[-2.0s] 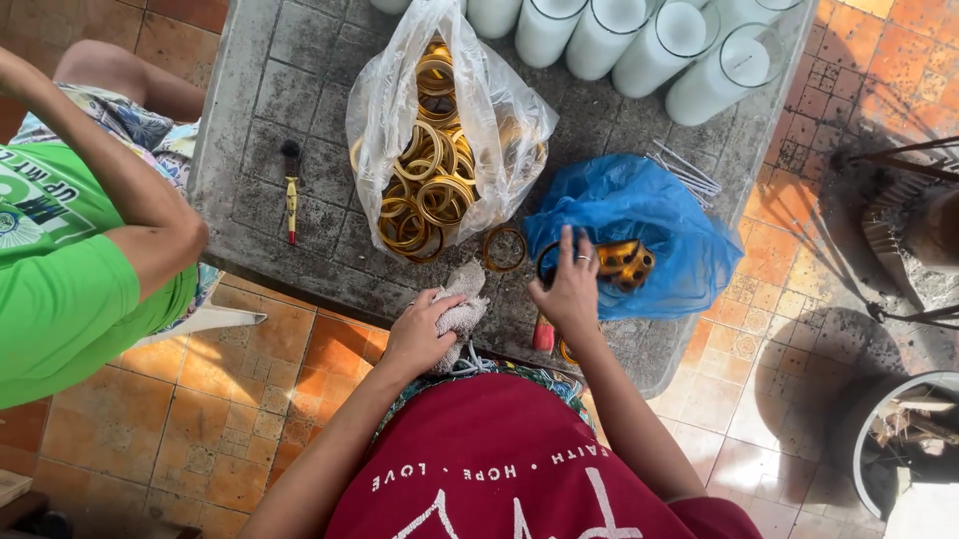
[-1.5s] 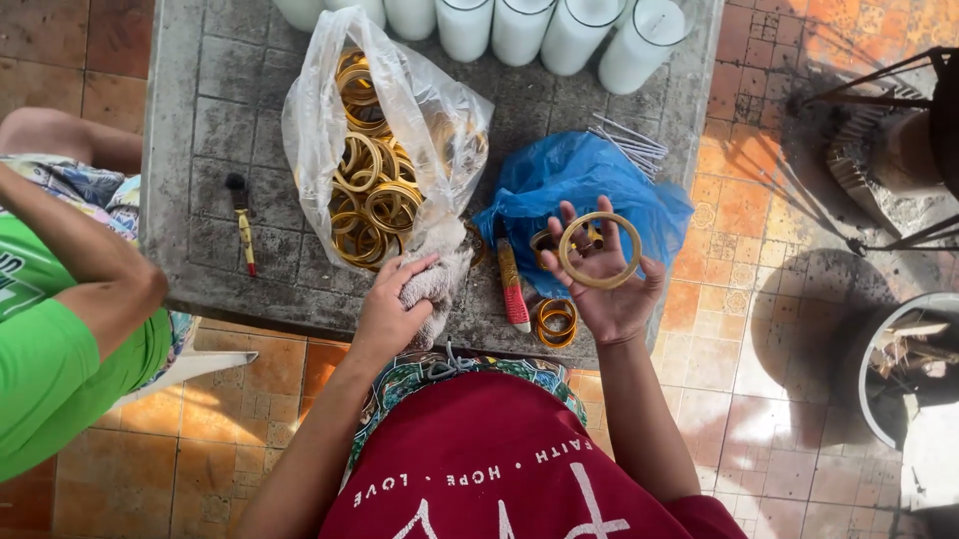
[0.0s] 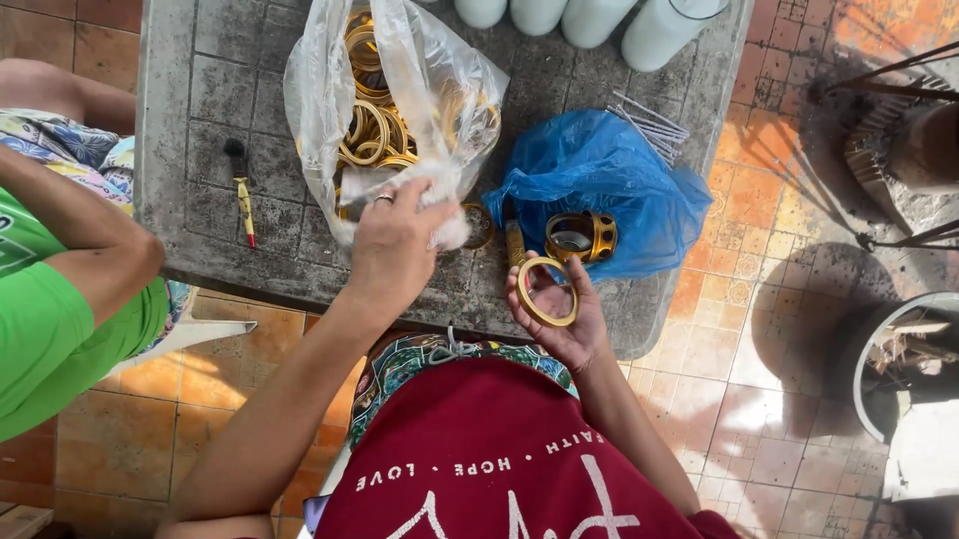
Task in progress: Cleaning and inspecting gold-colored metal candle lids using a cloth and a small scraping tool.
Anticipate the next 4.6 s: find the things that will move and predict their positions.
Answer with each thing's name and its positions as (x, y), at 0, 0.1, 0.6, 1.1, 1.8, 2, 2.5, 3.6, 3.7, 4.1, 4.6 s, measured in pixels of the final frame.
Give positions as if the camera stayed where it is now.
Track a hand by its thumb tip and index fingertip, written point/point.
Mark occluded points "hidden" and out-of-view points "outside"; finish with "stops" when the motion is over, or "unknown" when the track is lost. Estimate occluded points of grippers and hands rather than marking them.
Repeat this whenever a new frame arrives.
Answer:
grey-white cloth rag: (427, 207) (493, 194) (560, 295) (455, 250) (458, 220) (432, 256) stops
gold candle lid ring: (547, 292) (542, 286) (552, 280) (563, 274) (553, 289) (559, 296) (547, 300) (549, 305) (548, 299) (548, 311) (544, 328)
left hand: (440, 246)/(452, 213) (487, 254)/(512, 205) (538, 322)/(549, 314) (434, 285)/(450, 240) (455, 270)/(472, 240) (499, 256)/(517, 242) (546, 312)/(543, 300) (534, 324)/(526, 319) (544, 314)/(537, 314) (538, 285)/(541, 282) (539, 316)/(528, 322)
right hand: (575, 259)/(529, 254) (567, 259)/(534, 250) (552, 278)/(535, 274) (556, 284)/(581, 233) (564, 293)/(597, 247) (563, 297)/(550, 275) (599, 303)/(567, 295) (576, 284)/(554, 281) (561, 303)/(568, 233) (514, 342)/(522, 265) (516, 340)/(521, 275)

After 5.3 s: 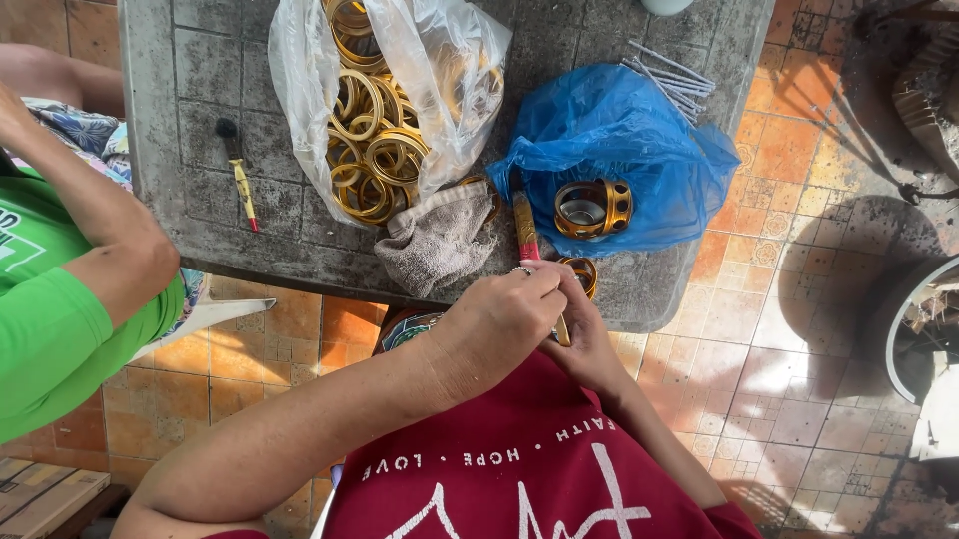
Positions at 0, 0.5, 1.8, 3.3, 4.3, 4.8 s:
gold candle lid ring: (559, 322) (556, 323) (559, 296) (560, 284) (518, 321) (506, 328)
left hand: (552, 299)/(542, 313) (563, 304)/(544, 313) (543, 285)/(538, 283) (538, 308)/(537, 296) (525, 313)/(519, 302) (521, 315)/(516, 308)
right hand: (519, 331)/(526, 266) (528, 329)/(528, 272) (528, 309)/(551, 247) (572, 309)/(584, 241) (548, 315)/(540, 302) (544, 319)/(540, 313)

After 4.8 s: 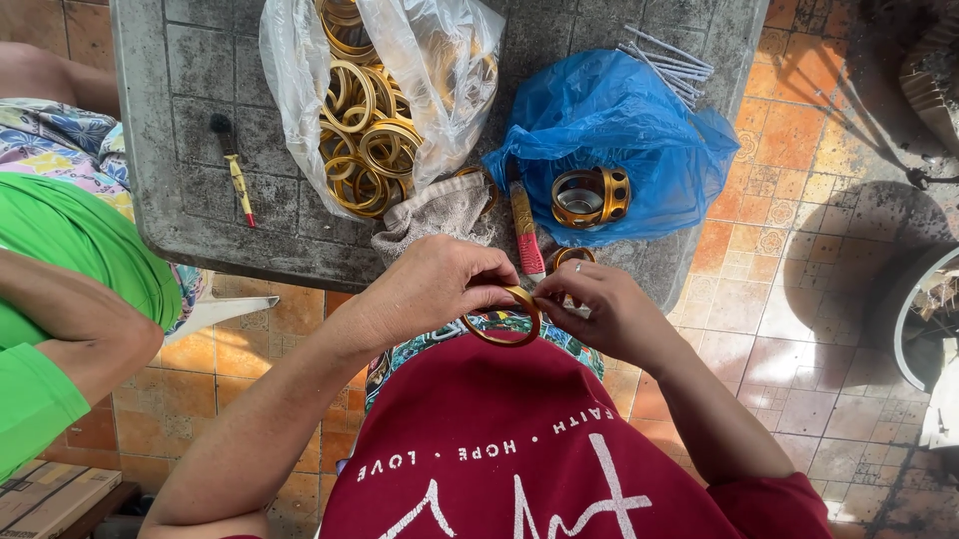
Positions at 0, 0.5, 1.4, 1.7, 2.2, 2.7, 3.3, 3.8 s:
red-handled utility knife: (523, 226) (523, 226) (523, 226) (523, 226) (523, 226) (523, 226) (486, 219) (485, 284)
gold candle lid ring: (501, 314) (504, 280) (520, 251) (522, 254) (566, 247) (617, 242) (599, 241) (569, 250)
left hand: (515, 300)/(510, 293) (493, 269)/(496, 258) (499, 245)/(496, 227) (507, 231)/(509, 213) (517, 240)/(516, 240) (471, 223)/(471, 224) (488, 227)/(498, 194) (586, 291)/(545, 282)
right hand: (540, 305)/(535, 299) (587, 281)/(583, 279) (549, 268)/(537, 258) (527, 297)/(529, 260) (606, 250)/(582, 238) (654, 257)/(637, 246) (614, 276)/(589, 251) (587, 294)/(569, 273)

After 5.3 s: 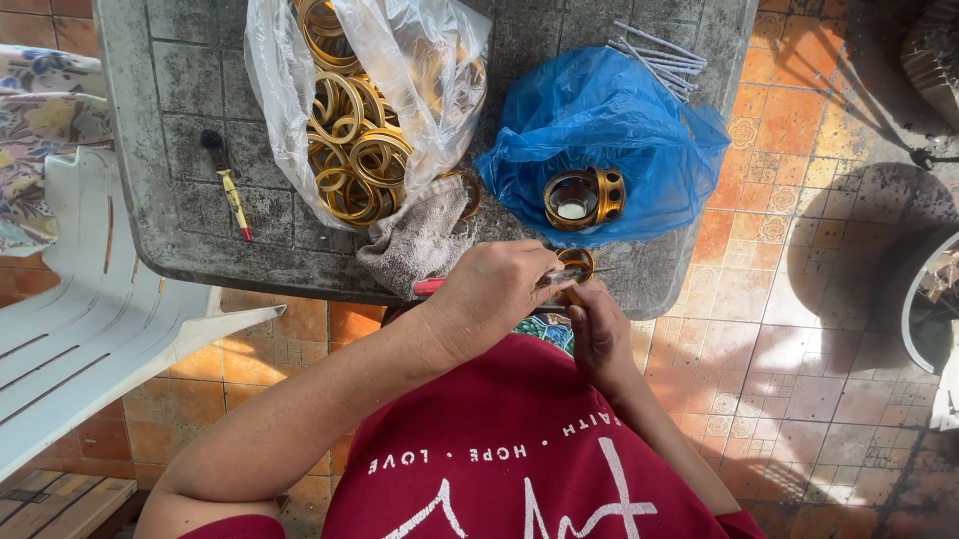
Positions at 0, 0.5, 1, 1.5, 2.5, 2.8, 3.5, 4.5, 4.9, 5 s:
grey-white cloth rag: (417, 240) (417, 240) (417, 240) (417, 240) (434, 236) (562, 215) (529, 224) (501, 224) stops
red-handled utility knife: (487, 283) (532, 272) (530, 268) (489, 259) (397, 259) (491, 282) (316, 247) (421, 260) (473, 296) (470, 297)
gold candle lid ring: (568, 287) (570, 258) (573, 266) (570, 277) (590, 259) (572, 283) (355, 124) hidden hidden hidden
gold candle lid ring: (462, 193) (462, 193) (462, 193) (462, 193) (462, 193) (462, 193) (450, 197) (522, 220) (558, 249) (564, 248)
left hand: (559, 280)/(555, 269) (574, 272)/(567, 262) (562, 262)/(552, 267) (542, 241)/(537, 244) (440, 246)/(422, 245) (557, 279)/(558, 267) (340, 169)/(323, 160) (479, 219)/(476, 205) (524, 244)/(521, 245) (514, 231)/(513, 238)
right hand: (574, 304)/(557, 297) (579, 297)/(565, 287) (582, 300)/(561, 291) (585, 307)/(559, 298) (618, 258)/(620, 270) (594, 265)/(597, 269) (445, 209)/(446, 201) (559, 238)/(549, 232) (610, 228)/(553, 200) (618, 226)/(557, 202)

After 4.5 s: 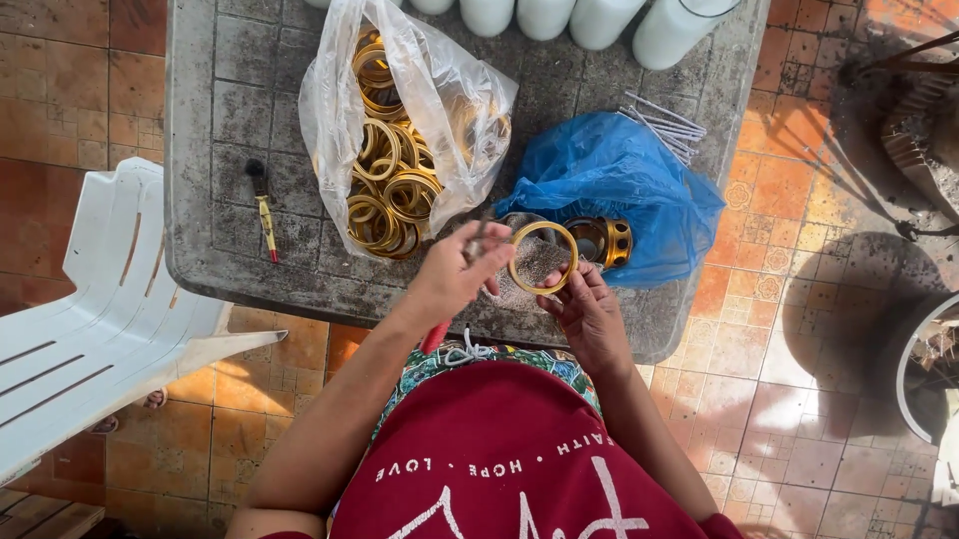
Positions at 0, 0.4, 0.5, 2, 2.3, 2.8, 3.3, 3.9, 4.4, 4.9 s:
red-handled utility knife: (458, 284) (499, 321) (496, 322) (449, 289) (512, 248) (496, 281) (448, 299) (469, 290) (381, 328) (370, 323)
gold candle lid ring: (542, 258) (576, 285) (581, 285) (555, 333) (581, 280) (548, 266) (550, 254) (530, 276) (428, 293) (419, 287)
left hand: (509, 253)/(505, 241) (547, 278)/(543, 279) (539, 266)/(535, 273) (545, 325)/(515, 303) (547, 242)/(518, 257) (535, 266)/(531, 263) (526, 275)/(510, 276) (511, 277)/(508, 272) (408, 300)/(404, 297) (390, 313)/(388, 313)
right hand: (576, 276)/(566, 270) (624, 269)/(573, 241) (631, 268)/(575, 244) (558, 291)/(524, 316) (629, 251)/(565, 240) (575, 271)/(576, 256) (570, 270)/(570, 264) (558, 280)/(555, 276) (505, 293)/(499, 284) (480, 303)/(485, 288)

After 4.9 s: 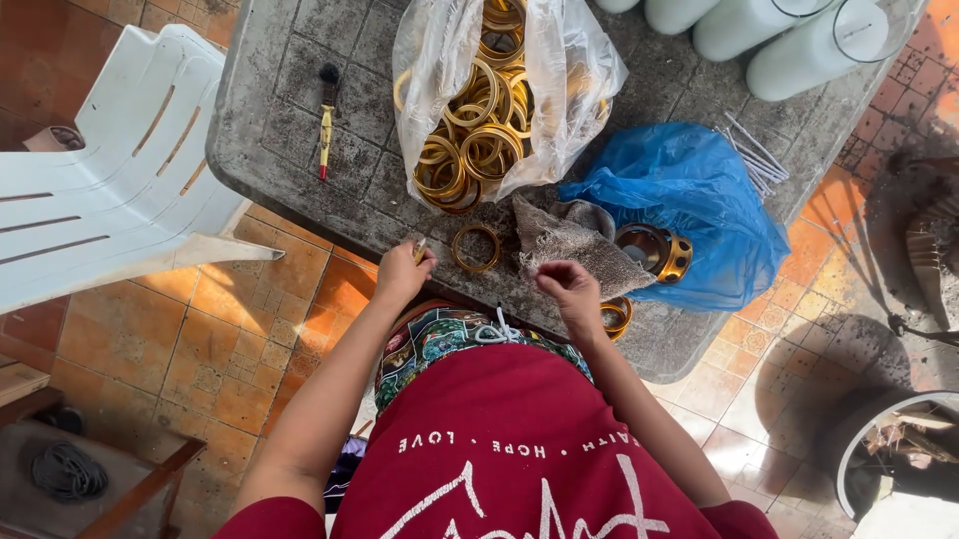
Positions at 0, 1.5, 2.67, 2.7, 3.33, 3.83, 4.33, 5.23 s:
red-handled utility knife: (411, 266) (364, 282) (373, 252) (376, 249) (462, 251) (454, 255) (498, 269) (577, 347)
gold candle lid ring: (477, 249) (477, 249) (477, 249) (477, 249) (663, 310) (658, 334) (693, 350) (725, 348)
gold candle lid ring: hidden (414, 245) (464, 137) (463, 113) hidden hidden hidden hidden
left hand: (433, 262)/(431, 262) (410, 271)/(411, 260) (404, 229)/(398, 232) (405, 229)/(399, 233) (477, 254)/(468, 250) (492, 251)/(491, 256) (541, 281)/(545, 270) (682, 368)/(657, 359)
right hand: (535, 278)/(542, 265) (589, 290)/(599, 285) (473, 180)/(489, 156) (472, 170)/(501, 134) (618, 324)/(625, 319) (687, 349)/(702, 346) (730, 332)/(712, 320) (777, 371)/(758, 302)

